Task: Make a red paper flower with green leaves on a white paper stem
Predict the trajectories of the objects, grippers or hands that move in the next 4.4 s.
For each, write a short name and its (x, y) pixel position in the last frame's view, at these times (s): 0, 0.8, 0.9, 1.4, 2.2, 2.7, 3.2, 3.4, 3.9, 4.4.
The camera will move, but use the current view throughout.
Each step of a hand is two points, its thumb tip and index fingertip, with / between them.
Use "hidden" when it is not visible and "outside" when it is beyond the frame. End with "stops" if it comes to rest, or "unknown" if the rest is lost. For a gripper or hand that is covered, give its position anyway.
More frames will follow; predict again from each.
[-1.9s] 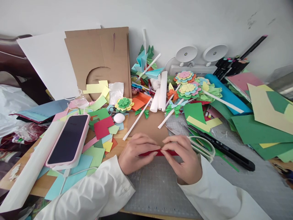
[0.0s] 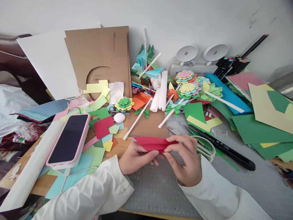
folded red paper: (156, 144) (157, 146) (157, 148) (160, 155) stops
left hand: (161, 152)/(164, 160) (148, 143)/(148, 153) (153, 148)/(153, 143) (157, 154)/(161, 155) (160, 157)/(161, 157) (160, 157)/(163, 155) (159, 154)/(164, 153) (159, 155)/(165, 155) (161, 158)/(163, 153) (157, 156)/(162, 156)
right hand: (169, 149)/(167, 152) (171, 148)/(166, 148) (169, 149)/(164, 150) (165, 151)/(163, 151) (165, 152)/(161, 156) (166, 152)/(160, 153) (164, 152)/(162, 152) (165, 151)/(162, 154) (166, 150)/(165, 154) (163, 150)/(162, 154)

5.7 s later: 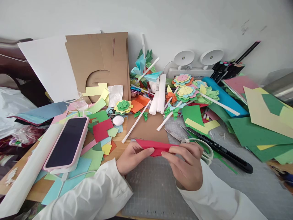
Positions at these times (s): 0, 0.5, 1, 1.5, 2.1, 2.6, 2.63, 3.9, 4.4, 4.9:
folded red paper: (158, 147) (157, 148) (156, 148) (155, 147) (155, 148) (156, 156) (156, 156) (159, 155) (159, 157) (155, 157)
left hand: (155, 149)/(161, 153) (156, 156)/(161, 150) (156, 154)/(162, 151) (154, 147)/(158, 154) (128, 129)/(132, 146) (156, 156)/(158, 153) (156, 156)/(158, 154) (156, 153)/(155, 157) (156, 156)/(157, 158) (155, 155)/(158, 157)
right hand: (171, 150)/(162, 154) (169, 150)/(164, 153) (166, 151)/(162, 154) (166, 150)/(161, 151) (167, 147)/(164, 146) (163, 151)/(159, 152) (162, 151)/(159, 152) (164, 150)/(162, 152) (162, 152)/(159, 155) (161, 154)/(157, 158)

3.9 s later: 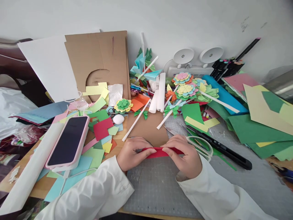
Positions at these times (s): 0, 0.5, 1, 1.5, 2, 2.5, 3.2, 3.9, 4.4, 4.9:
folded red paper: (159, 152) (159, 154) (155, 155) (156, 154) (156, 151) (157, 153) (154, 158) (157, 154) (158, 156) (159, 157)
left hand: (156, 151)/(155, 155) (156, 154)/(157, 155) (155, 152)/(158, 154) (160, 161)/(158, 159) (158, 154)/(158, 154) (157, 155)/(159, 154) (158, 170)/(159, 160) (152, 154)/(157, 153) (155, 154)/(157, 156) (154, 155)/(157, 157)
right hand: (164, 147)/(162, 150) (162, 149)/(159, 152) (161, 151)/(157, 156) (164, 154)/(157, 156) (162, 152)/(156, 150) (161, 152)/(159, 154) (162, 154)/(158, 159) (164, 155)/(161, 163) (163, 158)/(158, 158) (169, 156)/(163, 160)

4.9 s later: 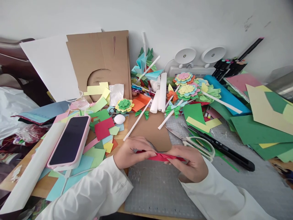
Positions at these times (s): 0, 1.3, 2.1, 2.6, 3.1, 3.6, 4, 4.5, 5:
folded red paper: (160, 157) (160, 149) (159, 149) (159, 154) (159, 156) (160, 145) (157, 151) (156, 151) (156, 144)
left hand: (155, 155)/(159, 157) (154, 145)/(155, 149) (155, 148)/(158, 150) (157, 158)/(162, 157) (156, 159)/(162, 159) (152, 140)/(157, 151) (156, 152)/(157, 157) (161, 163)/(157, 161) (154, 150)/(155, 152)
right hand: (171, 157)/(165, 161) (169, 148)/(166, 147) (162, 151)/(160, 149) (162, 152)/(163, 156) (163, 153)/(162, 159) (174, 144)/(169, 147) (167, 148)/(162, 154) (165, 148)/(162, 153) (169, 144)/(170, 138)

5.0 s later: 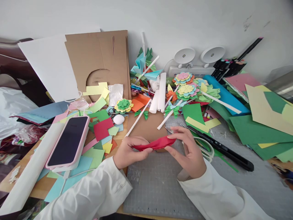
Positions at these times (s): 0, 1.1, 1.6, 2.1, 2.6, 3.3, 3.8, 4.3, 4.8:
folded red paper: (155, 144) (155, 155) (155, 154) (157, 149) (158, 149) (154, 158) (157, 155) (157, 153) (155, 153)
left hand: (153, 150)/(154, 153) (157, 167)/(155, 168) (158, 161)/(156, 168) (157, 155)/(156, 163) (157, 153)/(154, 164) (156, 151)/(156, 163) (156, 155)/(151, 167) (154, 155)/(152, 163) (158, 156)/(154, 159)
right hand: (168, 145)/(169, 138) (161, 156)/(164, 158) (163, 152)/(168, 154) (164, 148)/(167, 137) (162, 148)/(165, 154) (162, 154)/(158, 154) (161, 154)/(157, 154) (163, 153)/(158, 154) (164, 155)/(157, 154)

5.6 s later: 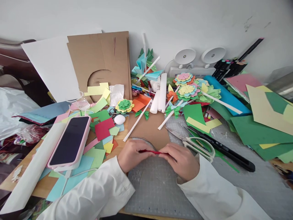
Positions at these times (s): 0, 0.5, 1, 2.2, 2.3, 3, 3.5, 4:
left hand: (156, 154)/(156, 155) (155, 152)/(154, 152) (152, 154)/(151, 143) (152, 150)/(155, 149) (151, 149)/(154, 149) (153, 152)/(156, 151) stops
right hand: (161, 153)/(161, 156) (164, 151)/(162, 151) (164, 151)/(162, 154) (173, 159)/(168, 159) (171, 159)/(167, 155) (166, 159)/(162, 156) (168, 160)/(167, 163) (165, 159)/(160, 157)

